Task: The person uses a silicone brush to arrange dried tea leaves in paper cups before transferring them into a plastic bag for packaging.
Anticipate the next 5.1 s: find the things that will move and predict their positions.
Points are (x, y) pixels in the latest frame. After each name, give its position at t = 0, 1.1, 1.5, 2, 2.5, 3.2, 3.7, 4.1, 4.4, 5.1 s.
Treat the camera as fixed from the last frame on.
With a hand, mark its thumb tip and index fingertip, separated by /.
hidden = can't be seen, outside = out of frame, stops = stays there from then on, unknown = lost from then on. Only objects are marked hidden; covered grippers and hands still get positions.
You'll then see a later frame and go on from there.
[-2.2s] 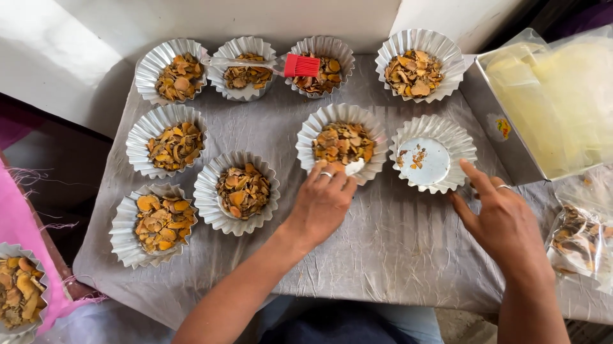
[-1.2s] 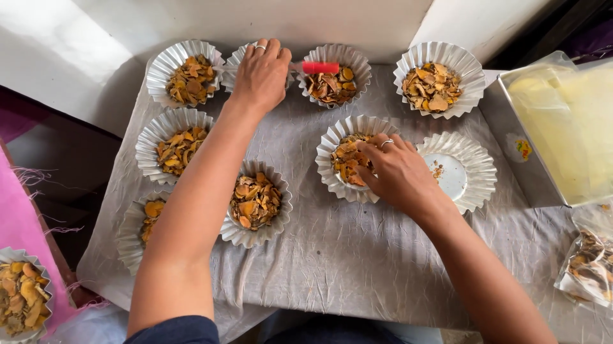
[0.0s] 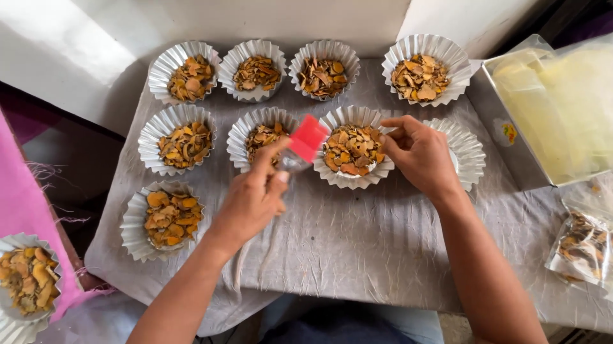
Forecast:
red silicone brush with clear handle: (295, 155) (298, 139) (299, 154) (290, 145) (292, 155) (294, 152) (305, 155) (298, 156) stops
left hand: (284, 178)/(289, 150) (328, 142)/(332, 137) (336, 143)/(325, 127) (325, 139)/(318, 120) (330, 145)/(325, 126) (328, 143)/(324, 126) (339, 150)/(338, 132) (329, 146)/(325, 129) stops
right hand: (382, 141)/(381, 127) (390, 137)/(392, 111) (378, 144)/(383, 115) (378, 150)/(373, 133) (366, 138)/(362, 129) (365, 156)/(369, 142) (378, 142)/(373, 131) (378, 146)/(380, 141) (370, 148)/(376, 145) (400, 152)/(411, 147)

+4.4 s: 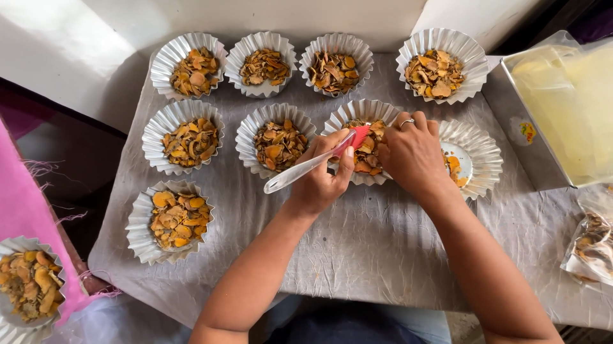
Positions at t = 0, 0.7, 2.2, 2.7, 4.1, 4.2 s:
red silicone brush with clear handle: (321, 159) (320, 160) (315, 156) (316, 155) (311, 158) (308, 159)
right hand: (385, 147)/(391, 145) (419, 154)/(430, 149) (449, 158)/(443, 150) (375, 163)/(378, 154) (364, 148)/(370, 147) (366, 146)/(370, 144)

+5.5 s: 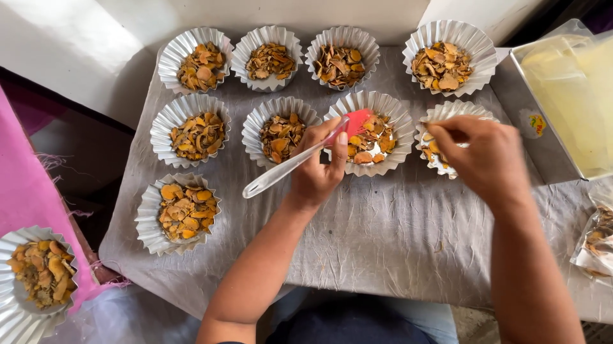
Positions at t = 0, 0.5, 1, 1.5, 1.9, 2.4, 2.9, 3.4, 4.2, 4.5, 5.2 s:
red silicone brush with clear handle: (311, 152) (310, 151) (310, 149) (307, 152) (306, 152) (315, 150) (299, 148) (312, 153) (297, 147) (300, 142) (307, 142)
left hand: (344, 140)/(339, 124) (343, 134)/(339, 117) (342, 134)/(338, 118) (342, 140)/(337, 122) (342, 137)/(337, 120) (350, 140)/(348, 125) (334, 133)/(328, 117) (343, 140)/(340, 126) (333, 132)/(328, 118) (335, 134)/(332, 119) (337, 130)/(335, 116)
right hand: (427, 130)/(428, 130) (359, 143)/(365, 148) (360, 141)/(365, 143) (450, 136)/(457, 143) (366, 165)/(366, 159) (392, 127)/(393, 136) (369, 151)/(367, 140) (373, 129)/(368, 127) (365, 135)/(371, 131) (400, 132)/(406, 134) (374, 127)/(375, 123)

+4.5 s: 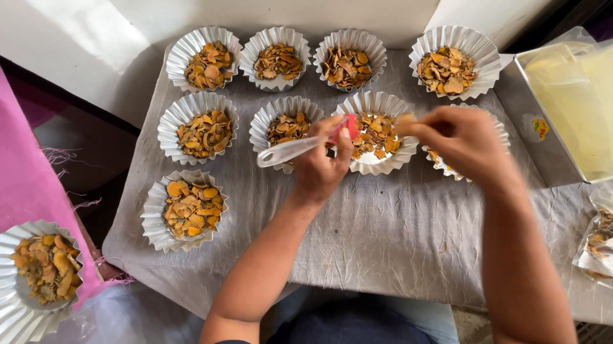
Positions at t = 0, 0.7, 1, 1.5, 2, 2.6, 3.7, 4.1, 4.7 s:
red silicone brush with clear handle: (311, 142) (319, 142) (334, 153) (327, 145) (331, 153) (322, 145) (316, 145) (321, 151) (320, 146)
left hand: (346, 135)/(343, 120) (348, 131)/(346, 116) (363, 139)/(361, 124) (354, 135)/(348, 118) (365, 141)/(360, 124) (355, 132)/(350, 115) (350, 130)/(347, 115) (359, 136)/(356, 120) (352, 134)/(348, 119)
right hand: (410, 134)/(416, 136) (381, 130)/(382, 125) (382, 131)/(385, 131) (423, 131)/(424, 132) (388, 130)/(391, 132) (393, 126)/(396, 120) (375, 149)/(377, 137) (378, 138)/(375, 132) (420, 133)/(418, 123)

